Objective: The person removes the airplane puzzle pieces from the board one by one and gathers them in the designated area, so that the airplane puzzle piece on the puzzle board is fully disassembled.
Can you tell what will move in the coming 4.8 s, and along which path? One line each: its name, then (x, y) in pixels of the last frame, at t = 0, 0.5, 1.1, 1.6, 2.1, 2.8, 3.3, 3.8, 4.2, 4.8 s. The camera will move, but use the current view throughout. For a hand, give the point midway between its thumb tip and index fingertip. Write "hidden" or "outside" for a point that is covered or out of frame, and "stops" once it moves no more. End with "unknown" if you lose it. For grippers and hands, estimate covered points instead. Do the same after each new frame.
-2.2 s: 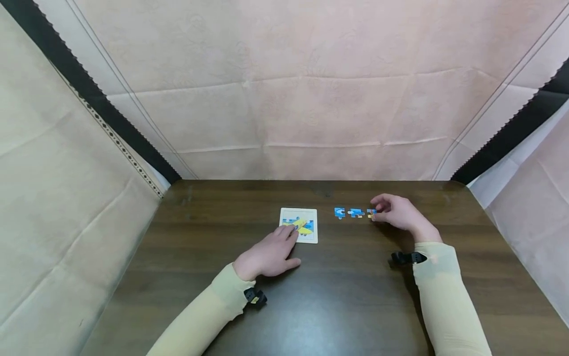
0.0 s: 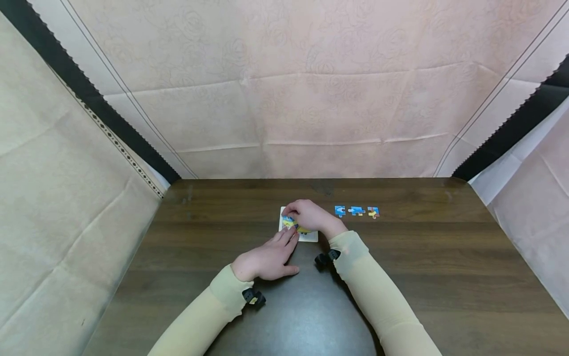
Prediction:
blue and yellow edge puzzle piece: (288, 221) (288, 222) (288, 221) (299, 213) (336, 218) (343, 226) stops
right hand: (283, 216) (283, 218) (284, 217) (297, 210) (334, 213) (342, 223) stops

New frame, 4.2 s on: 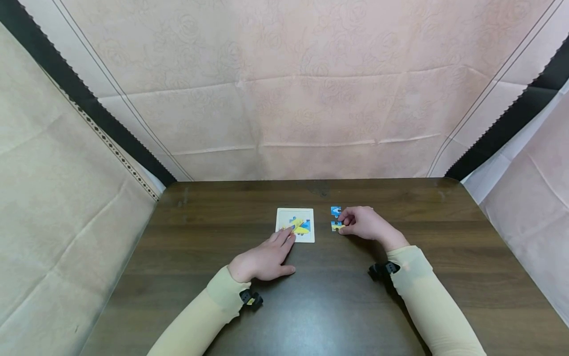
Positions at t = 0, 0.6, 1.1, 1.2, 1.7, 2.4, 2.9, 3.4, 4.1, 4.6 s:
right hand: (338, 227) (338, 227) (338, 227) (339, 227) (342, 222) (304, 217) (293, 216) stops

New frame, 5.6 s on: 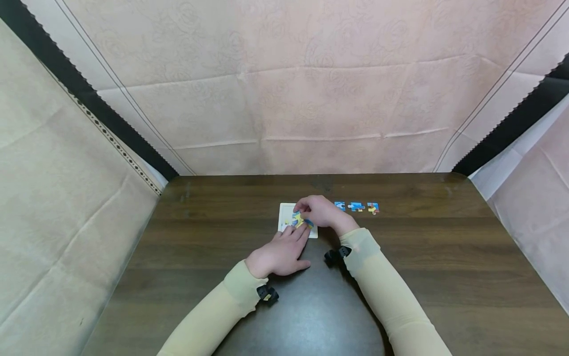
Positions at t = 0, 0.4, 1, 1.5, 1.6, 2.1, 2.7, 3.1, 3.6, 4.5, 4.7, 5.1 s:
mostly yellow cross-shaped puzzle piece: (298, 219) (298, 218) (298, 218) (297, 217) (297, 217) (299, 212) (327, 211) (355, 220) stops
right hand: (296, 214) (296, 213) (295, 213) (295, 212) (295, 212) (298, 206) (327, 205) (354, 213) (358, 216) (357, 223) stops

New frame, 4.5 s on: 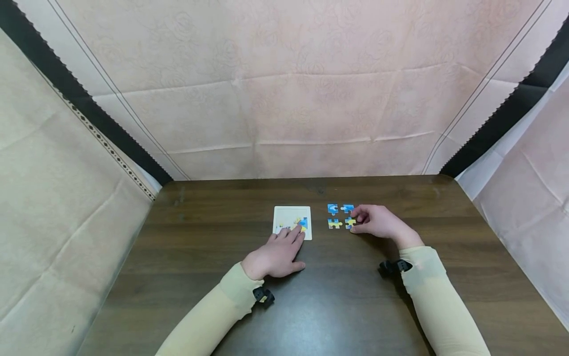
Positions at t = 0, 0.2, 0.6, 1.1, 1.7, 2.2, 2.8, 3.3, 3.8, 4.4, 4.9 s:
right hand: (349, 224) (350, 225) (350, 225) (351, 225) (351, 225) (351, 214) (315, 213) (299, 216) stops

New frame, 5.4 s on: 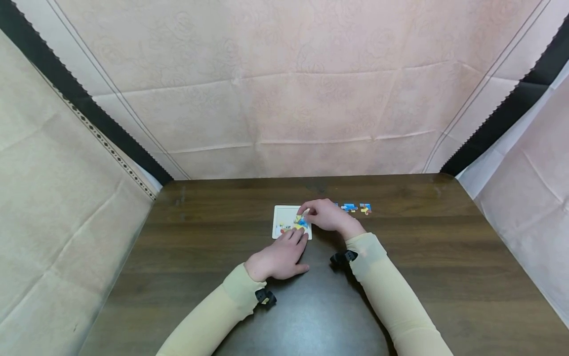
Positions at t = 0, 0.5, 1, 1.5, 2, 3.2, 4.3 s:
blue puzzle piece with yellow tabs: (300, 221) (302, 219) (319, 210) (349, 217) (368, 221) (368, 223) hidden
right hand: (299, 217) (300, 214) (319, 207) (348, 213) (368, 217) (368, 224) (348, 217)

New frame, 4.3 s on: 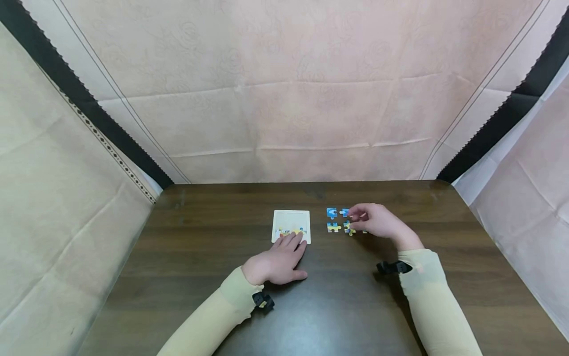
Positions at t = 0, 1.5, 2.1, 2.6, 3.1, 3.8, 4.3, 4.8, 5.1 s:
whitish corner puzzle piece: (283, 233) (283, 233) (283, 233) (282, 232) (282, 231) (282, 227) (286, 218) (314, 222) (333, 232)
left hand: (306, 258) (297, 260) (294, 260) unknown
right hand: (347, 221) (286, 222) (286, 224) (281, 227) (281, 225) (278, 227) (283, 218) (312, 221) (330, 229)

